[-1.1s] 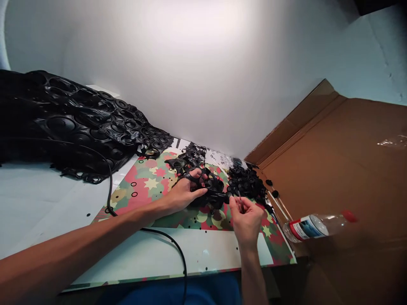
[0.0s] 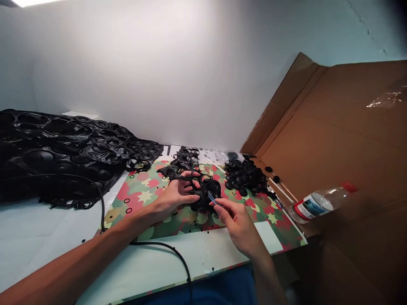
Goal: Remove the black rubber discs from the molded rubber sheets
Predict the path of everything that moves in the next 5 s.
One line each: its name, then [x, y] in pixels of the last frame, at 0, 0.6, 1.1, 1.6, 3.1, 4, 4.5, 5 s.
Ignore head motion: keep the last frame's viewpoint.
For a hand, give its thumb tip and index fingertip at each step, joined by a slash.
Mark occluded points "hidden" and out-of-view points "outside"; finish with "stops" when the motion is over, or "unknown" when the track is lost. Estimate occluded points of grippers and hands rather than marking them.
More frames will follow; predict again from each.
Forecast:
perforated black rubber sheet: [203, 193] [205, 195] [206, 193] [206, 194] [205, 195] [204, 192] [202, 194] [208, 202]
blue metal tweezers: [213, 200] [213, 204] [214, 198] [211, 199] [217, 198] [209, 205] [228, 216] [257, 173]
black rubber disc: hidden hidden hidden hidden hidden hidden [217, 213] [249, 170]
left hand: [200, 196]/[198, 175] [203, 197]/[200, 179] [206, 199]/[203, 186] [203, 197]/[201, 182] [201, 190]/[199, 182] [203, 192]/[202, 189] [194, 180]/[190, 181] [200, 189]/[197, 188]
right hand: [214, 205]/[209, 210] [213, 206]/[209, 205] [214, 201]/[208, 208] [212, 202]/[208, 210] [217, 202]/[214, 205] [208, 205]/[205, 207] [229, 219]/[224, 216] [253, 170]/[253, 173]

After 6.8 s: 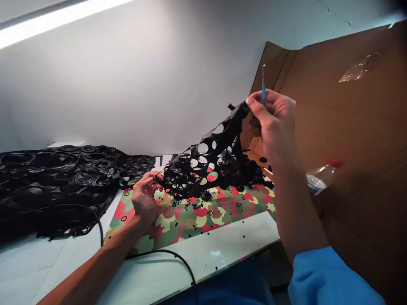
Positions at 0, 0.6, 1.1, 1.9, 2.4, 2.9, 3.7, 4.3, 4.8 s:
perforated black rubber sheet: [207, 163] [180, 176] [169, 197] [170, 208] [166, 215] [170, 214] [173, 214] [173, 216] [169, 221]
blue metal tweezers: [264, 89] [161, 94] [215, 184] [238, 172] [197, 194] [201, 195] [204, 203] [201, 200] [205, 196]
black rubber disc: hidden [205, 195] [205, 195] [228, 170] hidden hidden hidden hidden hidden
left hand: [154, 179]/[161, 178] [148, 140]/[167, 140] [169, 167]/[165, 179] [178, 185]/[178, 201] [186, 194]/[188, 198] [188, 201]/[177, 194] [188, 201]/[184, 181] [188, 198]/[185, 184] [189, 208]/[189, 183]
right hand: [245, 95]/[251, 109] [160, 109]/[168, 115] [212, 181]/[220, 188] [236, 173]/[241, 181] [196, 196]/[205, 206] [200, 195]/[207, 208] [202, 197]/[207, 212] [200, 202]/[208, 214] [203, 195]/[209, 205]

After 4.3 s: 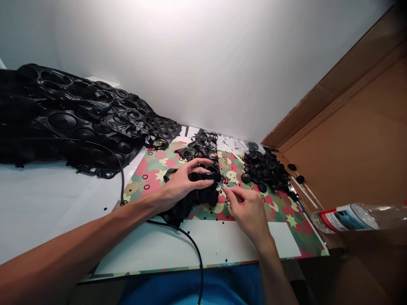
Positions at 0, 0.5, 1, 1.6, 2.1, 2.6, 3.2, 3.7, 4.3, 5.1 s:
perforated black rubber sheet: [194, 193] [192, 197] [195, 196] [195, 198] [194, 197] [192, 196] [191, 184] [187, 177] [189, 179] [187, 184]
blue metal tweezers: [225, 187] [228, 184] [230, 192] [220, 191] [217, 190] [213, 192] [217, 200] [237, 210] [268, 173] [240, 177]
black rubber disc: hidden hidden hidden hidden hidden hidden [207, 191] [226, 200] [259, 170] hidden
left hand: [216, 182]/[213, 164] [219, 193]/[219, 165] [216, 180]/[214, 169] [216, 177]/[213, 170] [214, 176]/[209, 169] [209, 173]/[198, 165] [196, 159]/[181, 156] [178, 143]/[169, 146] [190, 162]/[186, 155] [195, 172]/[197, 158]
right hand: [225, 188]/[228, 204] [228, 182]/[229, 194] [231, 191]/[231, 207] [221, 191]/[226, 208] [219, 191]/[219, 203] [216, 194]/[222, 211] [218, 206]/[221, 203] [239, 216]/[240, 213] [265, 170]/[268, 182] [239, 177]/[244, 193]

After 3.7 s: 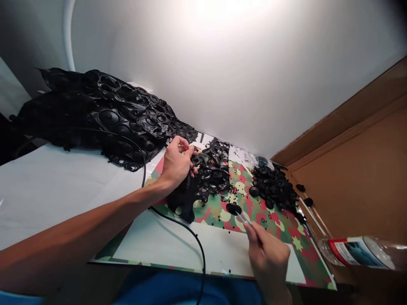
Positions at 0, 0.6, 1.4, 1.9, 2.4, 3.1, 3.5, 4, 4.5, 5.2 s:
perforated black rubber sheet: [200, 180] [199, 182] [198, 187] [199, 190] [200, 192] [202, 193] [203, 193] [203, 195] stops
blue metal tweezers: [244, 219] [276, 188] [250, 187] [252, 195] [233, 198] [226, 197] [229, 196] [234, 193] [227, 196] [230, 196]
black rubber disc: [233, 208] [267, 184] hidden hidden hidden hidden hidden hidden hidden hidden
left hand: [197, 148]/[189, 149] [203, 166]/[199, 159] [207, 177]/[210, 163] [210, 182]/[211, 175] [225, 178]/[220, 170] [226, 173]/[220, 171] [228, 176]/[219, 174] [229, 178]/[220, 175] [227, 174]/[219, 178] [230, 181]/[223, 178]
right hand: [246, 226]/[246, 223] [273, 185]/[274, 197] [250, 188]/[252, 204] [253, 198]/[249, 218] [234, 200]/[234, 223] [229, 200]/[233, 222] [230, 198]/[232, 221] [237, 194]/[234, 216] [229, 198]/[233, 221] [232, 197]/[234, 221]

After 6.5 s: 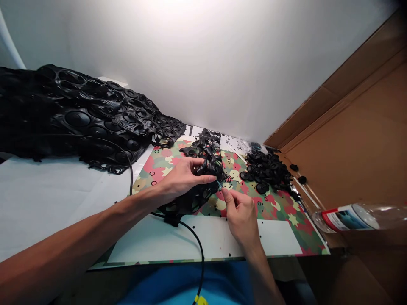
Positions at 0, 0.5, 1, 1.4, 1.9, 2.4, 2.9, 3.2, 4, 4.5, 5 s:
perforated black rubber sheet: [194, 192] [196, 193] [195, 189] [195, 195] [195, 192] [201, 184] [206, 185] [203, 195] [199, 194] stops
blue metal tweezers: [223, 187] [226, 187] [230, 188] [222, 187] [215, 190] [229, 201] [242, 180] [276, 181] [274, 185] [261, 200] [260, 219]
black rubber disc: hidden hidden hidden hidden hidden [217, 190] [236, 173] [272, 174] hidden hidden hidden
left hand: [220, 178]/[216, 175] [222, 188]/[219, 183] [217, 169]/[215, 170] [221, 177]/[220, 174] [208, 164]/[205, 172] [204, 161]/[198, 169] [216, 175]/[211, 181] [211, 174]/[205, 181] [212, 170]/[210, 166] [207, 163]/[206, 162] [208, 163]/[207, 161]
right hand: [223, 188]/[230, 209] [225, 184]/[229, 204] [233, 188]/[240, 209] [224, 189]/[232, 209] [216, 193]/[220, 209] [226, 204]/[227, 215] [244, 178]/[242, 198] [276, 178]/[276, 199] [271, 186]/[274, 198] [260, 201]/[264, 211] [269, 221]/[270, 230]

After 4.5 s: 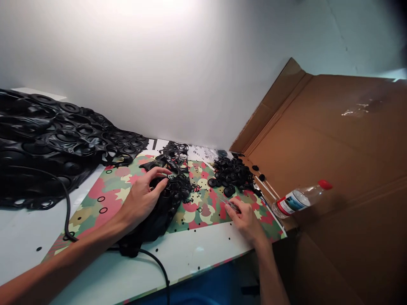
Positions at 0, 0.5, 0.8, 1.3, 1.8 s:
perforated black rubber sheet: [160, 208] [160, 207] [159, 208] [153, 198] [167, 153]
blue metal tweezers: [228, 204] [228, 223] [222, 220] [222, 219] [229, 220]
left hand: [170, 178]/[170, 176] [171, 178]/[171, 175] [173, 180]/[172, 176] [170, 170]/[168, 158] [182, 119]/[188, 86]
right hand: [226, 205]/[231, 215] [235, 222]/[237, 232] [231, 224]/[232, 232] [229, 223]/[231, 233] [224, 219]/[228, 228]

